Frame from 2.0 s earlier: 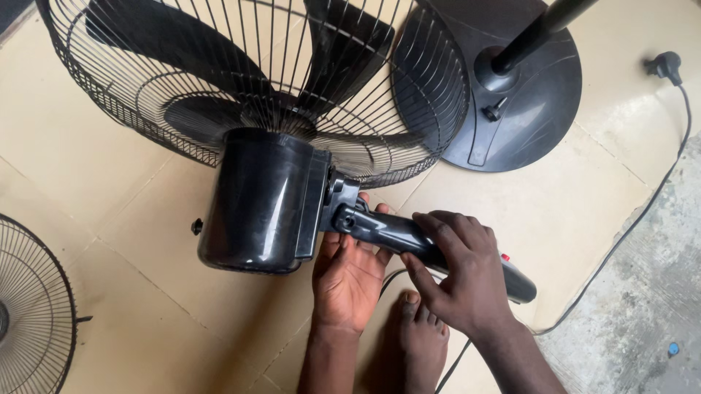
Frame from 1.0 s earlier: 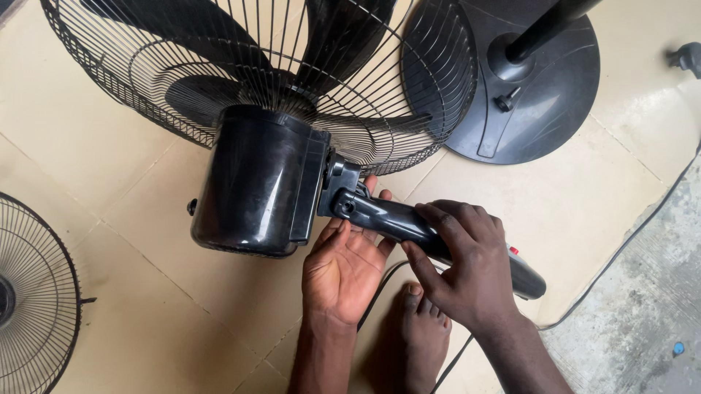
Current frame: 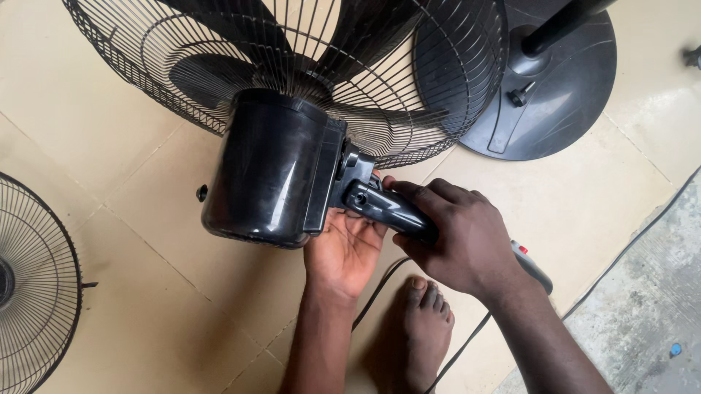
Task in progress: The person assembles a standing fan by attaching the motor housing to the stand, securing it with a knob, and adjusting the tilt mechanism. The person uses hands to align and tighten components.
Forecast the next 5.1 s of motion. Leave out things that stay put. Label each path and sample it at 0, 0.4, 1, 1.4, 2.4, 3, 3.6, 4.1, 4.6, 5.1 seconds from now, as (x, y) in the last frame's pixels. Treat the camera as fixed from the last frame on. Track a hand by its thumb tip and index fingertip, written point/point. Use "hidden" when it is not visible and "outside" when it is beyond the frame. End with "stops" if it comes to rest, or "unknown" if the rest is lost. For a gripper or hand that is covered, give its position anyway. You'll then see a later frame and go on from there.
black fan head with motor, grille and control neck: (285, 131) (284, 131) (282, 150) (288, 126) (292, 131) (297, 124) (295, 116) (316, 103) (305, 98) (288, 102)
black knob with metal bolt: (519, 96) (519, 96) (519, 96) (519, 96) (519, 96) (519, 96) (519, 96) (519, 96) (538, 94) (470, 172)
left hand: (330, 187)/(360, 172) (347, 202)/(345, 194) (342, 236)/(340, 237) (333, 238)/(332, 231) (230, 262)/(187, 197) (308, 207)/(204, 171) (309, 191)/(214, 161) (319, 180)/(229, 152) (313, 175)/(219, 145) (309, 179)/(214, 151)
right hand: (400, 243)/(399, 185) (400, 239)/(401, 185) (394, 248)/(397, 191) (398, 236)/(402, 184) (399, 237)/(403, 182) (401, 239)/(406, 183) (419, 225)/(440, 167) (548, 111)/(553, 93) (540, 90)/(536, 83) (491, 191)/(488, 172)

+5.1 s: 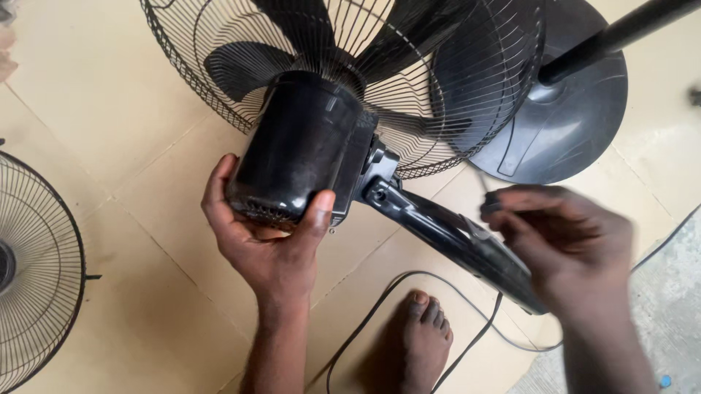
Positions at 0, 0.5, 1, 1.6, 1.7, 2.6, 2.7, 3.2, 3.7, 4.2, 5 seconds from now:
black fan head with motor, grille and control neck: (311, 116) (305, 119) (302, 119) (299, 123) (298, 122) (295, 126) (297, 127) (291, 128) (282, 127) (292, 126) (292, 127)
black knob with metal bolt: (490, 201) (387, 218) (385, 212) (384, 202) (385, 203) (377, 206) (379, 206) (378, 206) (371, 205) stops
left hand: (327, 195)/(229, 159) (330, 197)/(227, 158) (329, 198)/(224, 162) (335, 201)/(228, 162) (336, 200)/(228, 163) (333, 200)/(225, 163) (334, 200)/(227, 164) (323, 200)/(225, 167) (304, 200)/(215, 169) (309, 204)/(216, 167) (311, 203)/(217, 172)
right hand: (503, 219)/(501, 201) (400, 233)/(398, 218) (398, 226)/(394, 212) (395, 209)/(394, 205) (397, 209)/(396, 205) (387, 215)/(386, 209) (387, 214)/(387, 210) (386, 211)/(385, 208) (382, 218)/(390, 146) (389, 223)/(377, 129) (382, 210)/(372, 131)

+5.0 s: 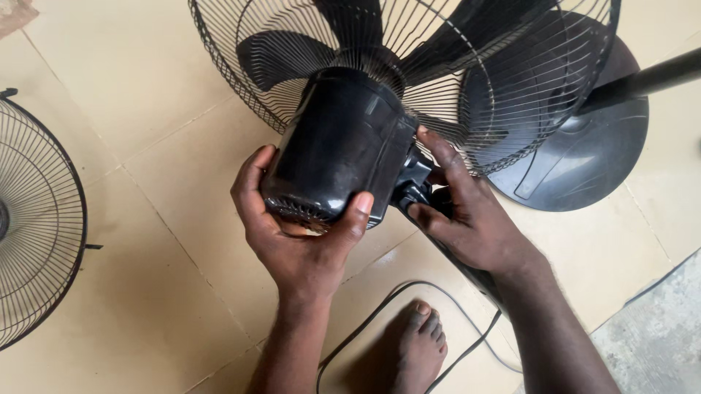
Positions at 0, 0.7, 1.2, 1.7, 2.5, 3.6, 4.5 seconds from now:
left hand: (366, 196)/(268, 148) (358, 188)/(263, 138) (359, 186)/(265, 137) (363, 186)/(270, 142) (360, 181)/(269, 135) (366, 179)/(271, 127) (373, 178)/(277, 126)
right hand: (420, 212)/(422, 130) (405, 223)/(420, 190) (404, 222)/(407, 200) (416, 210)/(441, 177) (407, 209)/(398, 188) (405, 204)/(427, 201) (395, 239)/(428, 183)

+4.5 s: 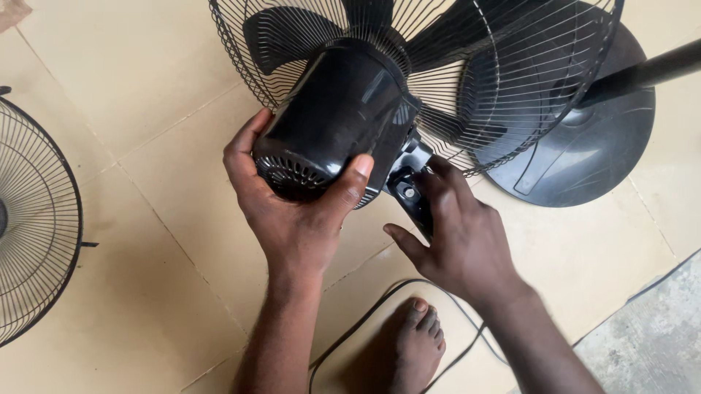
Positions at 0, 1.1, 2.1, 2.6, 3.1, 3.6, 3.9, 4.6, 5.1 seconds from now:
black fan head with motor, grille and control neck: (347, 90) (360, 68) (338, 68) (424, 107) (424, 98) (413, 101) stops
left hand: (364, 166)/(268, 115) (414, 113)/(291, 19) (418, 91)/(429, 29) (492, 239)/(489, 220) (418, 203)/(393, 164) (416, 184)/(394, 137) (416, 180)/(389, 138) (414, 187)/(383, 165) (411, 181)/(386, 171)
right hand: (391, 230)/(424, 173) (402, 248)/(433, 176) (380, 262)/(384, 167) (396, 233)/(376, 207) (395, 235)/(392, 172) (388, 222)/(384, 169) (392, 211)/(370, 165) (402, 159)/(390, 160) (415, 142)/(389, 153)

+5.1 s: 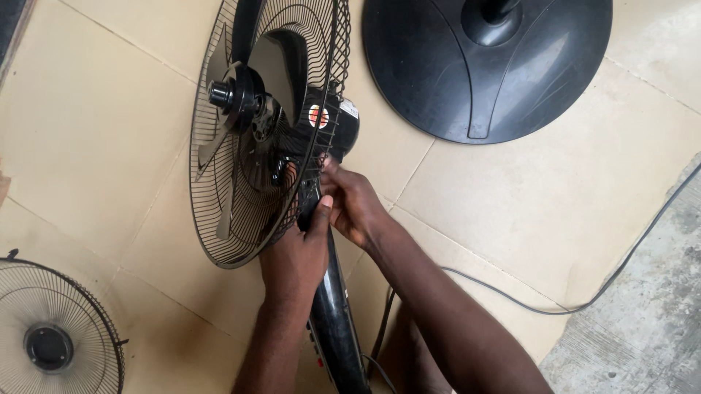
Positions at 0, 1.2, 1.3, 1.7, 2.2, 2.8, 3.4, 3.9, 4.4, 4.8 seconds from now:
left hand: (328, 205)/(312, 200) (322, 204)/(315, 205) (334, 227)/(294, 217) (339, 251)/(292, 205) (345, 243)/(289, 203) (342, 238)/(290, 199) (339, 241)/(294, 205) (343, 233)/(290, 197) (341, 236)/(290, 195) (337, 238)/(288, 198)
right hand: (330, 157)/(313, 178) (310, 150)/(310, 164) (313, 150)/(312, 163) (313, 151)/(313, 168) (321, 144)/(310, 168) (314, 187)/(306, 180) (314, 178)/(298, 186) (311, 187)/(299, 169) (305, 165)/(291, 180) (317, 174)/(305, 174)

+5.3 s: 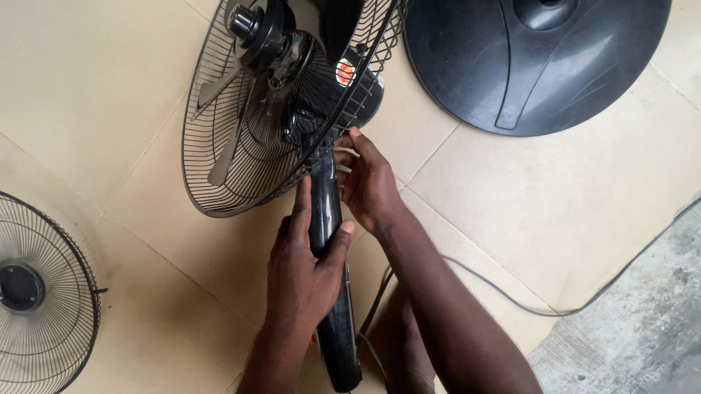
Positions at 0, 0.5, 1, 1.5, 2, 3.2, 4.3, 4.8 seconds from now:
black fan head with motor, grille and control neck: (315, 85) (314, 86) (315, 88) (313, 85) (314, 84) (321, 85) (315, 109) (315, 114)
left hand: (351, 226)/(300, 177) (344, 223)/(298, 181) (343, 223)/(298, 183) (339, 224)/(296, 182) (344, 231)/(283, 184) (351, 293)/(279, 222) (340, 222)/(304, 183) (337, 224)/(316, 201)
right hand: (353, 131)/(329, 144) (324, 167)/(338, 135) (326, 157)/(339, 135) (324, 160)/(336, 134) (323, 157)/(344, 122) (306, 174)/(339, 120) (330, 166)/(319, 152) (330, 163)/(320, 154)

